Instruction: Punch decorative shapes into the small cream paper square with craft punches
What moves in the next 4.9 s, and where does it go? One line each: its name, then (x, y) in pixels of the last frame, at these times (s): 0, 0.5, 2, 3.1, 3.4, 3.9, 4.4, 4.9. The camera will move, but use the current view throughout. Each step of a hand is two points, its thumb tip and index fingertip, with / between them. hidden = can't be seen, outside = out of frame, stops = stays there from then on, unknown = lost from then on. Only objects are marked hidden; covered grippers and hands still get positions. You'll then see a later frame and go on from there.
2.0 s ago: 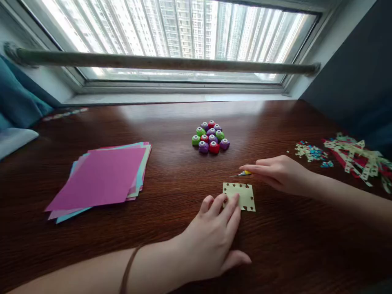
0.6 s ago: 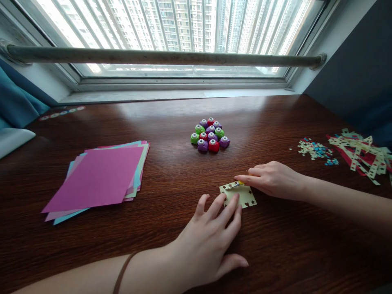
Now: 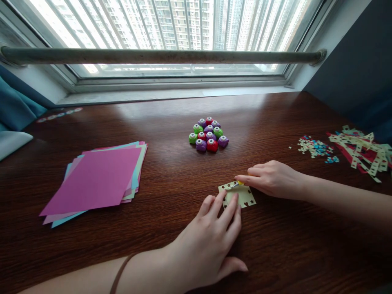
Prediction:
small cream paper square: (238, 195) (238, 195) (237, 207) (238, 207) stops
yellow craft knife: (241, 183) (253, 179) (253, 181) (244, 187) (245, 188) (251, 186) (246, 184) (245, 189)
left hand: (251, 269)/(243, 211) (252, 267)/(243, 211) outside/(249, 219) outside/(245, 222) outside/(246, 218) (252, 284)/(248, 220) (253, 291)/(248, 218) (254, 293)/(248, 218)
right hand: (252, 182)/(237, 178) (265, 178)/(251, 175) (262, 186)/(248, 178) (253, 188)/(241, 184) (254, 190)/(242, 185) (260, 188)/(247, 183) (253, 187)/(241, 181) (255, 191)/(242, 185)

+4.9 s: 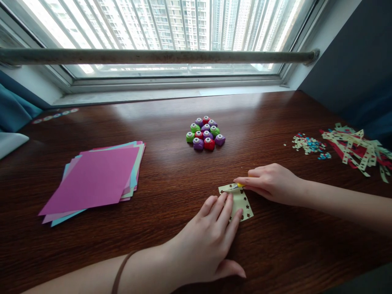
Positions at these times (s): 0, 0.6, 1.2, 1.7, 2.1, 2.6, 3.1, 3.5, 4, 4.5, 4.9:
small cream paper square: (236, 203) (236, 202) (236, 203) (246, 198) (244, 199) (244, 199) (245, 197) (246, 196) (246, 195) (247, 210) (240, 214)
yellow craft knife: (241, 185) (244, 184) (255, 182) (248, 180) (248, 181) (247, 182) (246, 184) (257, 182) (269, 179) (251, 170) (243, 171)
punched cream paper border strip: hidden hidden hidden hidden hidden hidden hidden hidden (261, 194) (256, 208) (252, 208)
left hand: (248, 281)/(244, 213) (249, 278)/(244, 212) (248, 277)/(244, 214) (250, 290)/(247, 214) (250, 288)/(245, 213) (249, 283)/(242, 206) (248, 277)/(242, 205) (250, 278)/(243, 205) (247, 272)/(244, 206) (247, 271)/(249, 212) (249, 282)/(243, 217)
right hand: (250, 187)/(238, 181) (254, 185)/(242, 180) (266, 183)/(253, 178) (259, 180)/(246, 178) (257, 183)/(245, 180) (256, 184)/(244, 181) (257, 185)/(244, 181) (266, 182)/(255, 179) (278, 181)/(265, 176) (245, 181)/(252, 177) (235, 181)/(246, 175)

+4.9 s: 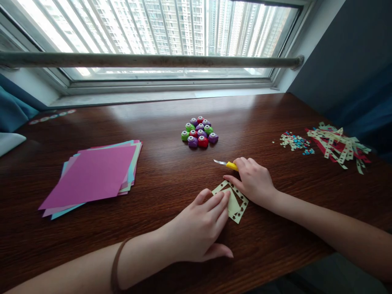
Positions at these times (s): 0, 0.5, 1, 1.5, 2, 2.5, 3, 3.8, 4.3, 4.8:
small cream paper square: (229, 203) (225, 206) (225, 207) (233, 223) (229, 223) (221, 206) (214, 187) (219, 174) stops
yellow craft knife: (233, 166) (237, 164) (241, 165) (225, 186) (250, 181) (251, 181) (261, 177) (364, 118) (365, 116) (318, 170)
punched cream paper border strip: (243, 201) (242, 189) (246, 187) (232, 194) (245, 193) (247, 195) (252, 192) (343, 133) hidden hidden
left hand: (234, 259)/(232, 206) (236, 260)/(235, 208) (239, 278)/(236, 236) outside/(229, 261) outside/(241, 266) (247, 292)/(231, 229) (238, 260)/(224, 207) (237, 251)/(231, 195) (236, 252)/(232, 195) unknown
right hand: (226, 175)/(236, 170) (233, 168)/(241, 168) (236, 171)/(240, 170) (218, 194)/(221, 190) (241, 187)/(242, 184) (242, 186)/(245, 185) (252, 180)/(254, 180) (355, 129)/(364, 125) (353, 124)/(361, 121) (306, 166)/(309, 160)

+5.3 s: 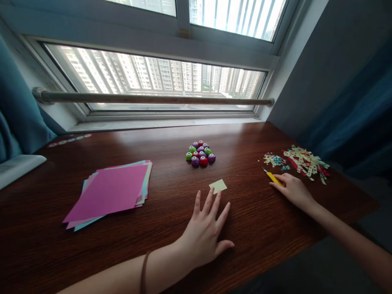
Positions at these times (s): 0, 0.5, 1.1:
yellow craft knife: (274, 180) (269, 173) (272, 176)
right hand: (272, 183)/(273, 178) (263, 172)/(261, 169) (228, 173)/(234, 175)

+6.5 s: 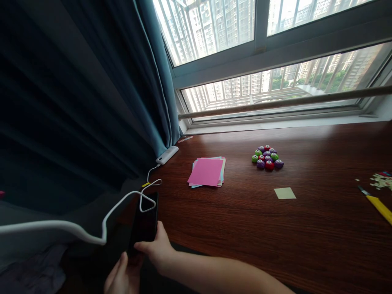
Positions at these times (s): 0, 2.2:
left hand: (132, 251)/(136, 249) (125, 243)/(126, 240)
right hand: (135, 248)/(147, 225) outside

